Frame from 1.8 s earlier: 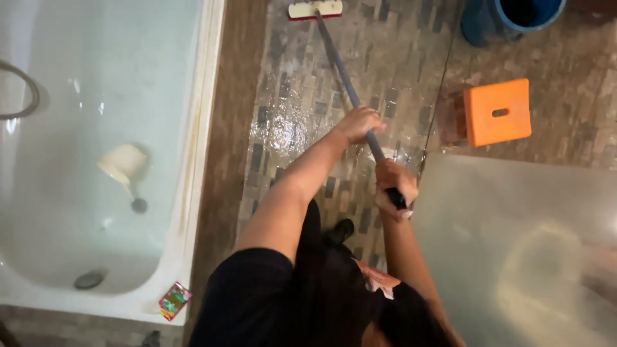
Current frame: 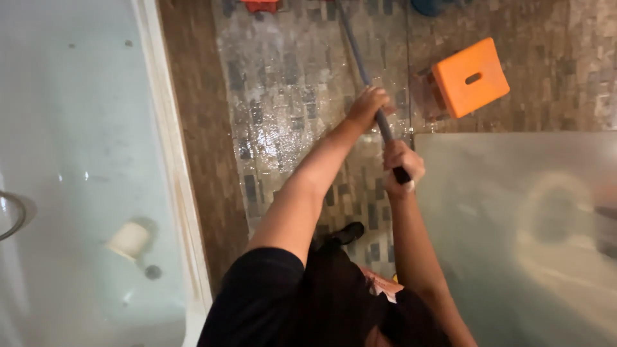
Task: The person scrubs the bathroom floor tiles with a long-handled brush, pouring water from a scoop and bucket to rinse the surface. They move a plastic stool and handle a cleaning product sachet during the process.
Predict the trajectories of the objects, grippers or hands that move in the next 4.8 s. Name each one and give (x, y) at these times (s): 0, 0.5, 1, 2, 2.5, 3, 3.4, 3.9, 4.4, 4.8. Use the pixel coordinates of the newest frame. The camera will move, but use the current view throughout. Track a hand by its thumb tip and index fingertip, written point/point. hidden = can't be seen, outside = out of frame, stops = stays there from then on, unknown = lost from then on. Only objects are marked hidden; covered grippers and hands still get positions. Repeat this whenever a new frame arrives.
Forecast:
long-handled floor scrub brush: (362, 72) (369, 89) (388, 130) (382, 111) (405, 176) (444, 226) (410, 152) (370, 182) (302, 152) (269, 118)
left hand: (400, 113)/(386, 114) (404, 131)/(402, 132) (433, 169)/(411, 171) (415, 151)/(407, 151) (435, 205)/(421, 206) (467, 255)/(468, 254) (428, 170)/(425, 172) (414, 204)/(404, 209) (350, 168)/(347, 172) (321, 139)/(313, 145)
right hand: (409, 179)/(396, 175) (431, 193)/(417, 198) (511, 286)/(462, 242) (476, 251)/(452, 234) outside/(482, 311) outside (492, 272)/(483, 265) (481, 321)/(473, 306) (385, 268)/(393, 265) (323, 223)/(334, 226)

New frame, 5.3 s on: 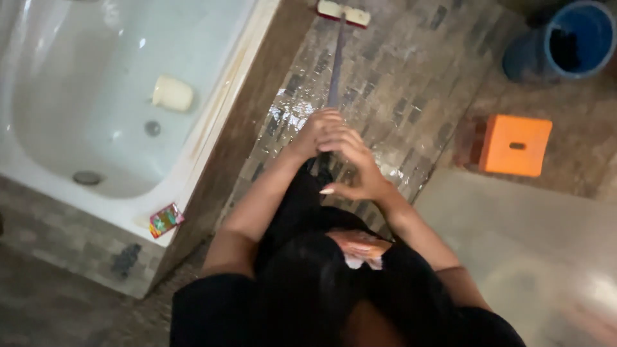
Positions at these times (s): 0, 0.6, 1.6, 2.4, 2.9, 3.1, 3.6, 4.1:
long-handled floor scrub brush: (335, 87) (280, 144) (280, 102) (240, 170) (273, 146) (243, 178) (239, 209) (281, 146)
left hand: (342, 137)/(336, 134) (247, 240)/(250, 211) (190, 240)/(233, 215) outside/(157, 344) (194, 268)/(215, 272) outside/(172, 340) outside (183, 271)/(200, 271)
right hand: (327, 177)/(330, 151) (255, 162)/(266, 159) (259, 149)/(261, 145) (217, 226)/(224, 223) (253, 184)/(252, 182) (235, 224)/(228, 220) (234, 258)/(234, 253) (262, 192)/(256, 182)

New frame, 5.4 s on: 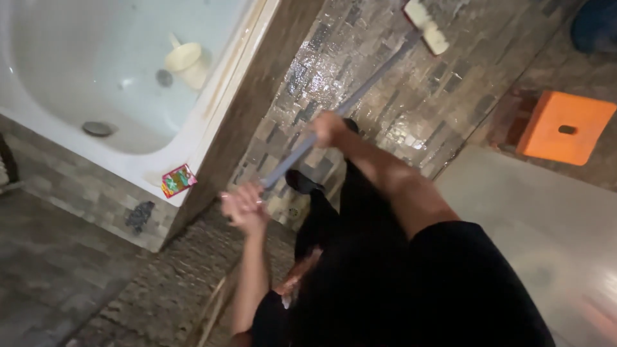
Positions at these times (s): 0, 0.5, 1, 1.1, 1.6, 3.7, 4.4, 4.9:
long-handled floor scrub brush: (352, 99) (325, 114) (357, 106) (322, 117) (394, 101) (301, 168) (267, 242) (312, 168)
left hand: (208, 215)/(223, 201) (97, 237)/(129, 225) (167, 168)/(202, 182) (52, 234)/(110, 233) (276, 172)/(293, 191) (269, 331)/(278, 328) outside (268, 335)/(292, 329)
right hand: (304, 143)/(304, 134) (267, 159)/(266, 149) (301, 138)/(301, 127) (261, 155)/(263, 147) (356, 135)/(358, 127) (302, 207)/(301, 204) (280, 276)/(276, 272) (308, 196)/(307, 189)

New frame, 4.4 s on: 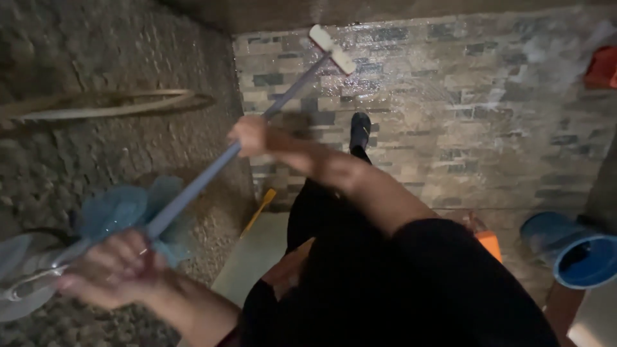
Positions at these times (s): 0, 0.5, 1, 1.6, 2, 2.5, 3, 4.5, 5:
long-handled floor scrub brush: (273, 109) (368, 103) (457, 164) outside outside (561, 70) (516, 69) outside outside
red plastic caddy holding a bottle: (603, 67) (603, 67) (603, 67) (603, 67) (603, 67) (603, 67) (599, 77) (492, 269) (505, 281)
left hand: (64, 287)/(116, 279) (204, 173)/(226, 192) (365, 147)/(351, 174) outside outside (569, 21)/(550, 45) (532, 3)/(522, 24) outside outside
right hand: (235, 147)/(235, 141) (317, 120)/(322, 114) (395, 146)/(402, 142) (540, 92)/(540, 102) (599, 74)/outside (582, 80)/(572, 85) (579, 94)/(576, 97) (477, 255)/(471, 253) (490, 263)/(482, 265)

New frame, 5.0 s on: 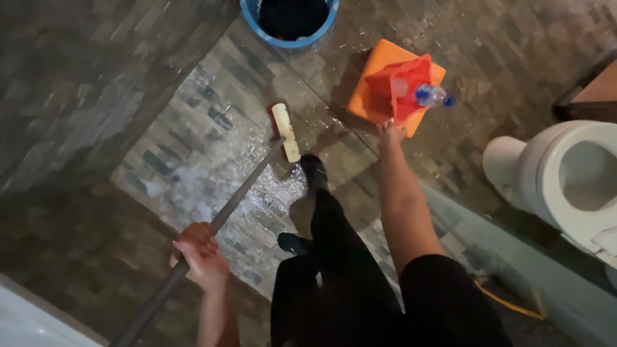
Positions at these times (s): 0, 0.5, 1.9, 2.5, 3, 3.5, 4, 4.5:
long-handled floor scrub brush: (231, 204) (227, 199) (229, 186) (163, 243) outside outside (362, 252) (305, 241)
red plastic caddy holding a bottle: (403, 88) (400, 85) (336, 60) (335, 55) stops
left hand: (181, 238)/(200, 253) (133, 283)/(166, 285) (123, 264)/(143, 273) (188, 214)/(189, 214) outside (465, 321)/(460, 319) (442, 262)/(453, 263) (410, 255)/(400, 250)
right hand: (392, 109)/(400, 110) (397, 105)/(394, 106) (332, 90)/(339, 85) (204, 263)/(191, 225) outside outside outside (560, 337)/(525, 340)

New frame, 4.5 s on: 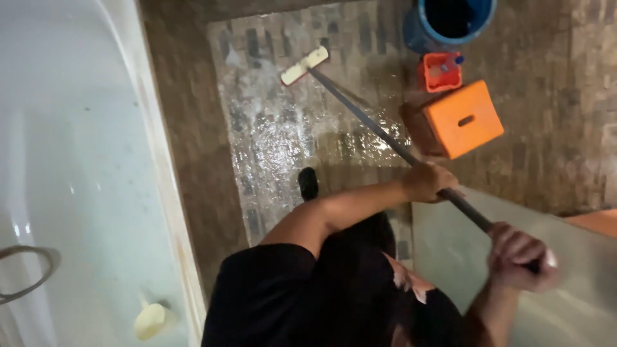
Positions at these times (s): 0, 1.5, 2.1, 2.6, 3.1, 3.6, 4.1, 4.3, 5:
long-handled floor scrub brush: (390, 141) outside outside outside outside outside outside outside outside
left hand: (453, 192)/(447, 187) outside outside outside outside outside outside outside outside
right hand: (547, 253)/(514, 259) outside outside outside outside outside outside outside outside

